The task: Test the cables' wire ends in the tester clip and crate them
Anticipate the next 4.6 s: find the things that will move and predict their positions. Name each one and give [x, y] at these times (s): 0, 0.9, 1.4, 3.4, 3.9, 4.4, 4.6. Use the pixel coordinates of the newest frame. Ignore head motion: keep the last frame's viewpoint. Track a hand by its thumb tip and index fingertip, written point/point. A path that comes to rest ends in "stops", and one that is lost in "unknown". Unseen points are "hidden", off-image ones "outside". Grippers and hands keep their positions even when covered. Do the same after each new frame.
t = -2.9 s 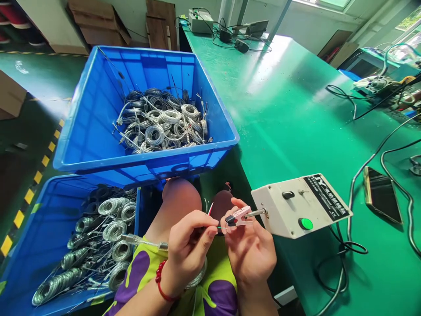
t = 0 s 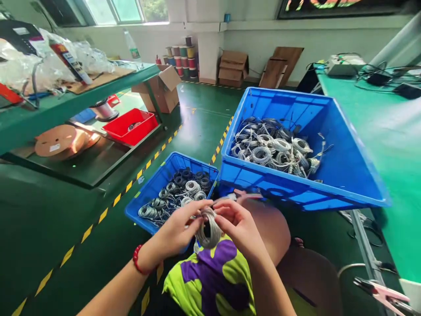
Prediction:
coiled silver cable: [208, 229] [174, 214] [184, 223] hidden hidden hidden hidden
left hand: [201, 217]/[210, 201] [175, 210]/[173, 208] [184, 219]/[182, 216] unknown
right hand: [212, 214]/[211, 211] [197, 225]/[193, 226] [198, 225]/[193, 227] [202, 222]/[206, 229] [210, 233]/[222, 238] [208, 227]/[215, 234] [211, 226]/[220, 234]

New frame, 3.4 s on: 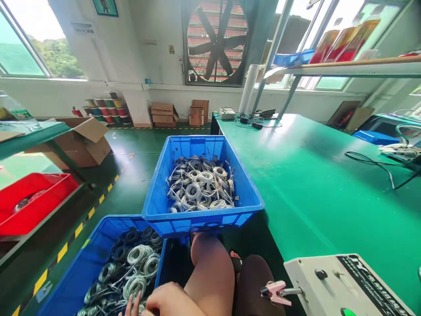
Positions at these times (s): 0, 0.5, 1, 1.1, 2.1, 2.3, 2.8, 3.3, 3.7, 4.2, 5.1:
coiled silver cable: hidden hidden hidden [188, 170] outside outside outside outside outside outside outside
right hand: outside outside outside outside [228, 305]/[212, 313] [223, 312]/outside [236, 309]/outside outside [280, 312]/[269, 309] outside outside

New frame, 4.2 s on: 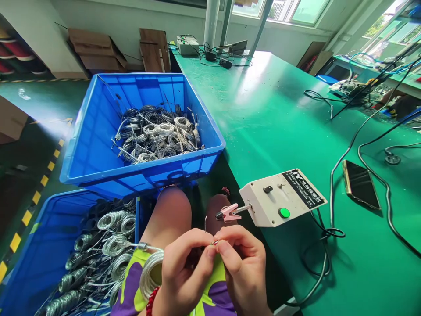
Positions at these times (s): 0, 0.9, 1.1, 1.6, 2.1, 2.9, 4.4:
coiled silver cable: [154, 275] [144, 288] [142, 290] [140, 294] [142, 291] [144, 285] [163, 257]
left hand: [212, 245]/[218, 248] [205, 250]/[206, 270] [206, 254]/[207, 274] [209, 257]/[207, 278] [206, 254]/[207, 271] [212, 249]/[213, 251] [212, 215]/[213, 221]
right hand: [215, 239]/[213, 243] [206, 267]/[208, 262] [209, 268]/[213, 265] [208, 269]/[211, 265] [214, 270]/[221, 272] [215, 257]/[219, 256] [244, 212]/[235, 206]

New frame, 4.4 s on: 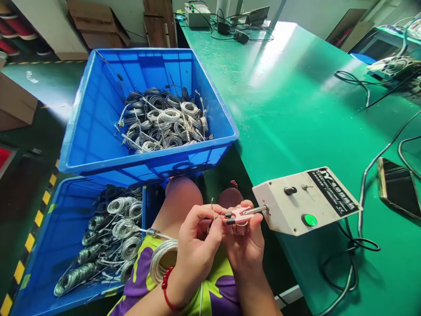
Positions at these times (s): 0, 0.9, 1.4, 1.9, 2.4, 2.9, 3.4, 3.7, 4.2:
coiled silver cable: [165, 261] [158, 268] [143, 279] [137, 280] [148, 275] [146, 275] [148, 272] stops
left hand: [221, 216]/[221, 223] [218, 224]/[219, 228] [206, 246]/[207, 251] [209, 255]/[207, 262] [214, 264]/[218, 274] [208, 253]/[211, 256] [213, 250]/[214, 253] [213, 249]/[215, 251] [211, 249]/[212, 250]
right hand: [258, 214]/[245, 205] [208, 226]/[206, 228] [214, 244]/[208, 236] [211, 246]/[211, 248] [214, 243]/[210, 245] [207, 253]/[207, 247] [214, 253]/[215, 249] [219, 250]/[219, 246] [226, 247]/[224, 232]

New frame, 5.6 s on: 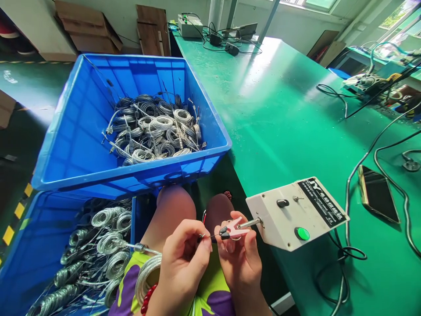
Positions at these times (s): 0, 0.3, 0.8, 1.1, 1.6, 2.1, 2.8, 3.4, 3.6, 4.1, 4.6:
coiled silver cable: [151, 278] [154, 276] [152, 280] [149, 287] [141, 298] [140, 300] [143, 298] [143, 296] [145, 291] [149, 279] [150, 279]
left hand: [207, 235]/[210, 241] [211, 235]/[214, 242] [213, 237]/[217, 243] [214, 240]/[216, 246] [201, 269]/[204, 276] [208, 296]/[217, 298] [210, 266]/[215, 270] [205, 262]/[211, 264] [207, 260]/[211, 262] [207, 239]/[211, 243] [211, 238]/[215, 242]
right hand: [251, 229]/[232, 215] [247, 227]/[234, 219] [244, 227]/[225, 215] [234, 227]/[221, 230] [208, 272]/[206, 266] [212, 262]/[208, 272] [213, 264]/[214, 269] [219, 265]/[218, 264] [234, 255]/[225, 261] [252, 230]/[229, 219] [252, 230]/[229, 219]

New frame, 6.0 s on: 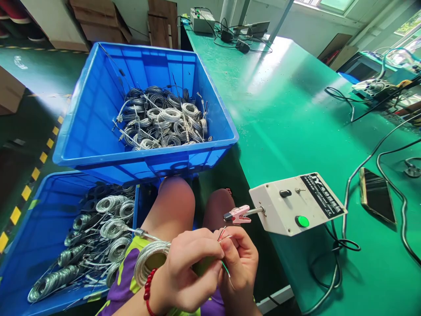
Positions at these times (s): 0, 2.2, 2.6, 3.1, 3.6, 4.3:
coiled silver cable: [152, 263] [148, 267] [140, 273] [124, 288] [112, 288] [90, 255]
left hand: [217, 260]/[226, 266] [207, 225]/[210, 224] [204, 230]/[206, 230] [201, 243]/[195, 222] [179, 276]/[100, 243] [77, 245]/[84, 243]
right hand: [224, 238]/[219, 242] [215, 209]/[208, 208] [213, 208]/[208, 209] unknown

